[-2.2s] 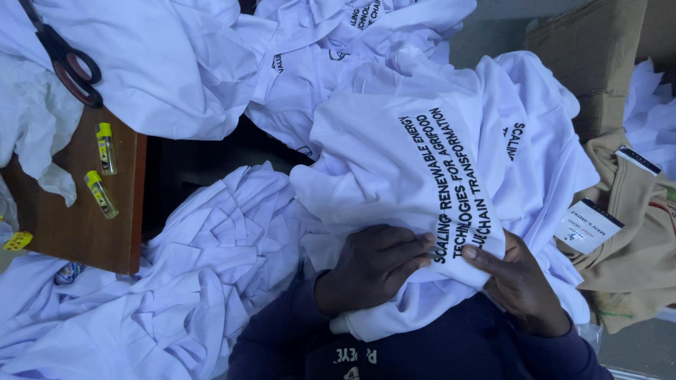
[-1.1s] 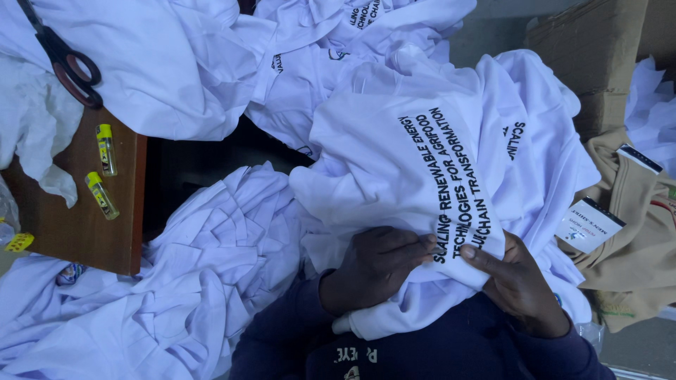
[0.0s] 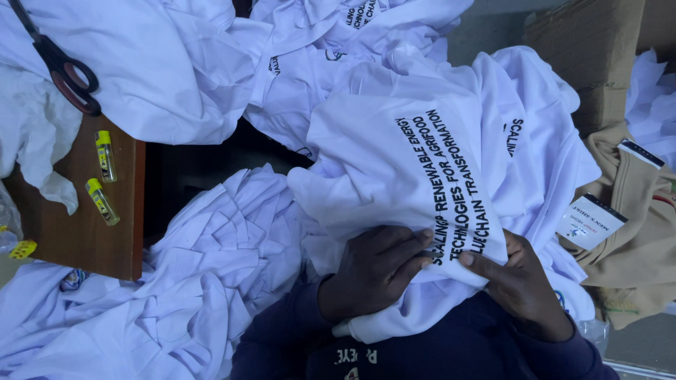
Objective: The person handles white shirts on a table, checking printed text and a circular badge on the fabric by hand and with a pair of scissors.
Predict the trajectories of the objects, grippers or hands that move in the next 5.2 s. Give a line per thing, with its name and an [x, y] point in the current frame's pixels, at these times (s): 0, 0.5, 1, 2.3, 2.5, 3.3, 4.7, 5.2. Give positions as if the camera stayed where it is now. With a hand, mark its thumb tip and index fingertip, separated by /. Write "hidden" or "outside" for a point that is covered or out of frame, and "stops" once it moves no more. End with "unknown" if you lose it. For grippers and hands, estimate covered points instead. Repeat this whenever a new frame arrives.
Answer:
small thread snips: [430, 248] [427, 247] [429, 249] [426, 251] [429, 249] [434, 255] [448, 280] [452, 287]
left hand: [428, 257]/[430, 236] [423, 254]/[426, 234] [426, 258]/[430, 237] [424, 258]/[426, 238] [426, 256]/[430, 238] [437, 264]/[436, 242] [450, 294]/[451, 264] [449, 301]/[447, 274]
right hand: [460, 259]/[450, 233] [456, 259]/[446, 239] [458, 261]/[449, 236] [456, 261]/[449, 232] [456, 259]/[446, 234] [479, 248]/[460, 228] [486, 245]/[474, 234] [493, 244]/[484, 250]

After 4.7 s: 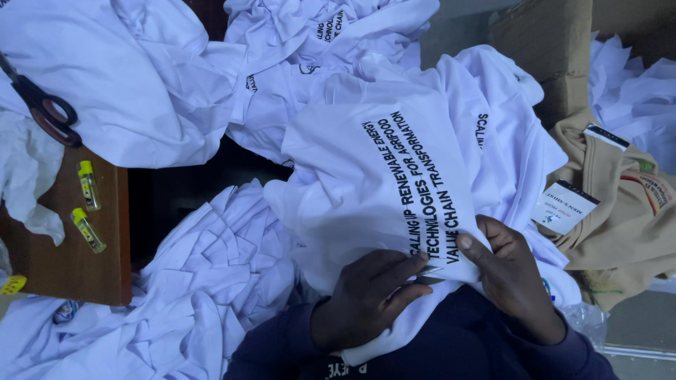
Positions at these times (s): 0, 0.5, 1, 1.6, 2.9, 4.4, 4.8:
small thread snips: [424, 275] [427, 281] [424, 280] [419, 277] [432, 275] [436, 269] [436, 267]
left hand: [428, 289]/[423, 259] [427, 296]/[420, 269] [429, 295]/[418, 274] [418, 291]/[409, 270] [421, 281]/[424, 266] [419, 277]/[429, 264] [423, 275]/[430, 264]
right hand: [461, 238]/[450, 229] [467, 236]/[460, 243] [465, 235]/[456, 242] [469, 228]/[445, 219] [462, 241]/[467, 251] [458, 244]/[457, 247] [457, 245]/[454, 240]

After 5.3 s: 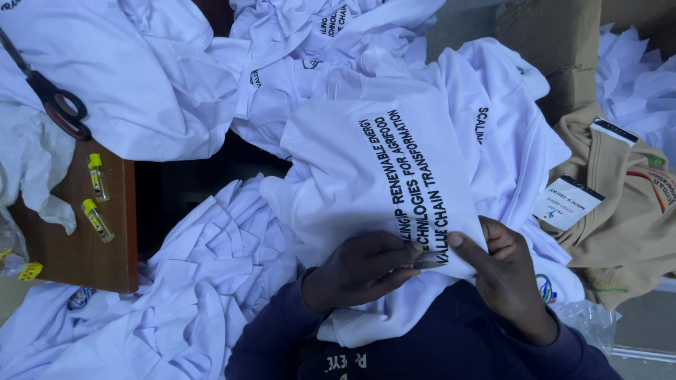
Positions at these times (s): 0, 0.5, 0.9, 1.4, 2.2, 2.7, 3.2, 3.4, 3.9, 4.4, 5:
white shirt with black lettering: [378, 197] [380, 197] [379, 197] [370, 189] [378, 183] [379, 181] [375, 180] [376, 181] [373, 180] [380, 182] [389, 183]
small thread snips: [427, 260] [427, 264] [428, 259] [421, 180] [409, 238] [406, 230] [406, 232] [411, 230] [406, 224] [394, 214] [386, 219]
left hand: [413, 271]/[417, 254] [417, 273]/[422, 257] [416, 268]/[423, 255] [412, 192]/[429, 168] [412, 248]/[415, 225] [402, 238]/[405, 217] [407, 241]/[408, 220] [412, 237]/[415, 221] [403, 231]/[407, 216] [397, 223]/[394, 197] [388, 229]/[377, 206]
right hand: [454, 238]/[450, 237] [452, 237]/[453, 244] [452, 239]/[452, 244] [427, 247]/[418, 243] [434, 208]/[441, 214] [432, 207]/[438, 215] [427, 203]/[429, 210] [429, 206]/[429, 213] [427, 214]/[426, 217] [424, 242]/[418, 218] [448, 266]/[445, 241]

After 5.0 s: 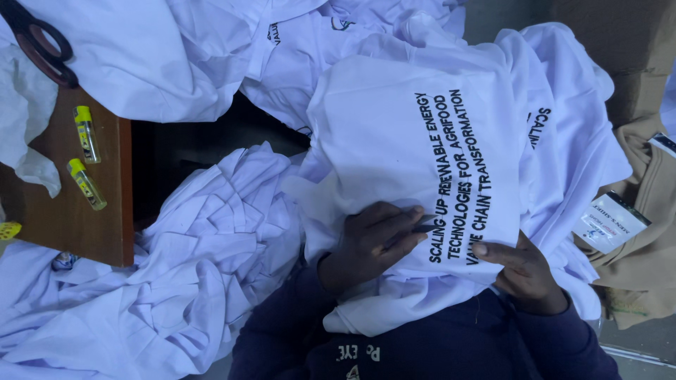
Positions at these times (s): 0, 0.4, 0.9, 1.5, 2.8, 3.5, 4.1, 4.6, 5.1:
white shirt with black lettering: [418, 177] [418, 176] [418, 179] [420, 179] [423, 178] [410, 183] [395, 189] [397, 184] [401, 185]
left hand: [423, 234]/[418, 211] [425, 235]/[422, 212] [422, 233]/[424, 212] [429, 227]/[430, 201] [426, 223]/[428, 200] [443, 263]/[440, 208] [422, 249]/[447, 236] [422, 228]/[426, 195] [432, 228]/[432, 195]
right hand: [473, 272]/[477, 249] [471, 253]/[455, 214] [486, 264]/[475, 225] [474, 263]/[454, 215] [481, 265]/[450, 221] [484, 276]/[453, 243] [438, 215]/[441, 213] [444, 209]/[441, 199] [454, 211]/[453, 200]

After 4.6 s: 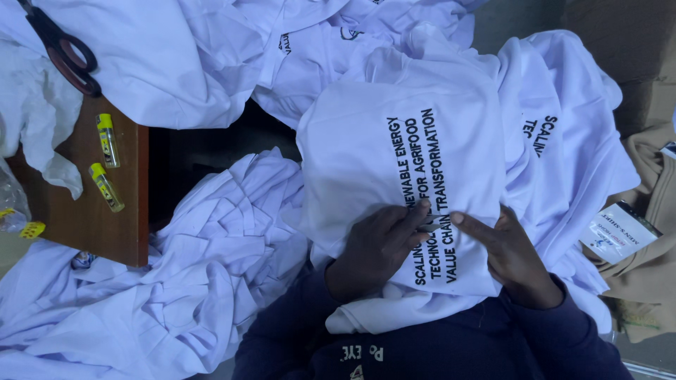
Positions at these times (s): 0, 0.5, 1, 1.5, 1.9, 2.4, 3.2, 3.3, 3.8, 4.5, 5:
right hand: [447, 218]/[445, 208] [458, 220]/[458, 209] [464, 225]/[462, 210] [472, 233]/[469, 217] [477, 235]/[474, 217] [483, 242]/[479, 221] [489, 233]/[479, 216] [494, 234]/[486, 218] [489, 241]/[479, 218] [491, 242]/[480, 214] [471, 219]/[462, 198]

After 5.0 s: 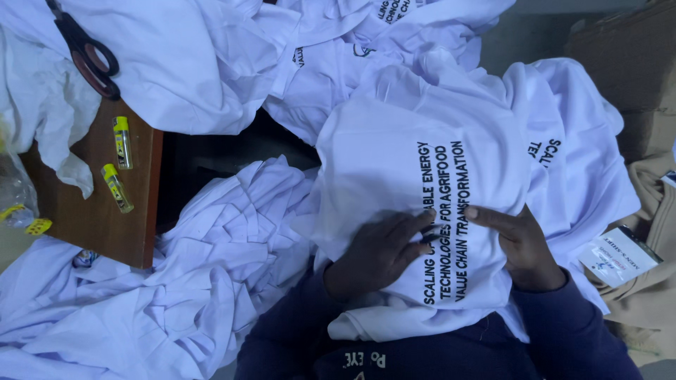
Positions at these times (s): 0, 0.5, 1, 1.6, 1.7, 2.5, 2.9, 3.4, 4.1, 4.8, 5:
small thread snips: [428, 232] [432, 215] [438, 213] [439, 210] [440, 210] [436, 207] [439, 207] [441, 205] [433, 204] [457, 227] [455, 222]
left hand: [427, 248]/[430, 216] [433, 224]/[436, 203] [439, 221]/[444, 203] [437, 215]/[445, 203] [440, 216]/[447, 202] [435, 219]/[437, 195] [437, 219]/[439, 195] [440, 215]/[444, 198] [435, 217]/[434, 190] [457, 237]/[464, 210] [458, 230]/[462, 202]
right hand: [477, 235]/[468, 214] [481, 232]/[466, 217] [485, 233]/[470, 221] [485, 232]/[466, 224] [486, 239]/[467, 231] [490, 240]/[480, 237] [488, 245]/[477, 244] [485, 240]/[471, 238] [488, 233]/[474, 216] [488, 226]/[487, 199] [486, 228]/[485, 202]

